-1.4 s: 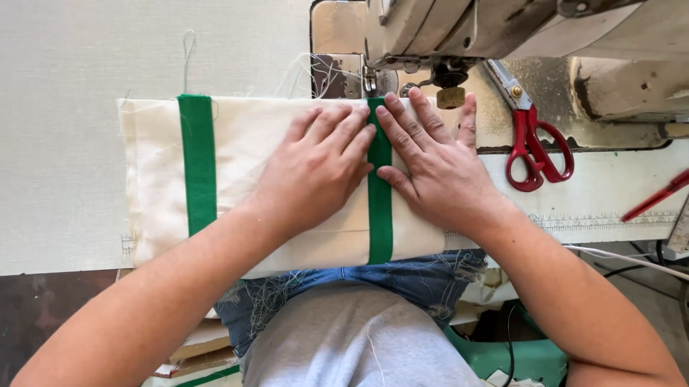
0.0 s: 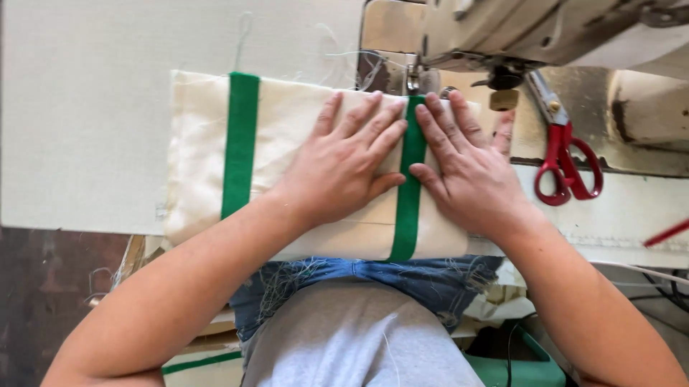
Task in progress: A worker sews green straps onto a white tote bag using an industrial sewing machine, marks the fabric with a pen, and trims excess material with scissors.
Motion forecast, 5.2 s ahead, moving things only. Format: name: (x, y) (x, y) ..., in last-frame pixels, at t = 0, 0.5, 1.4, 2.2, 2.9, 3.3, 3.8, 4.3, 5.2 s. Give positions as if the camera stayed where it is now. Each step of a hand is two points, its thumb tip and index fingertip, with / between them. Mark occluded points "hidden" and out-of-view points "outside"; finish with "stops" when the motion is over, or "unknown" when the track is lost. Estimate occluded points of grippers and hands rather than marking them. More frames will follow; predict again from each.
white tote bag with green straps: (321, 188) (317, 173) (316, 181) (316, 170) (320, 175) (317, 171) (320, 161) (321, 140) (334, 88)
left hand: (408, 180)/(406, 119) (411, 169)/(412, 101) (412, 181)/(414, 108) (415, 175)/(414, 101) (389, 167)/(400, 134) (399, 185)/(399, 127) (402, 184)/(400, 123) (405, 159)/(404, 95) (420, 102)/(414, 30)
right hand: (412, 168)/(419, 106) (412, 149)/(421, 88) (411, 145)/(417, 85) (688, 173)/outside (407, 242)/(414, 190) (402, 246)/(403, 195) (402, 239)/(404, 188) (403, 219)/(406, 163) (415, 168)/(420, 103)

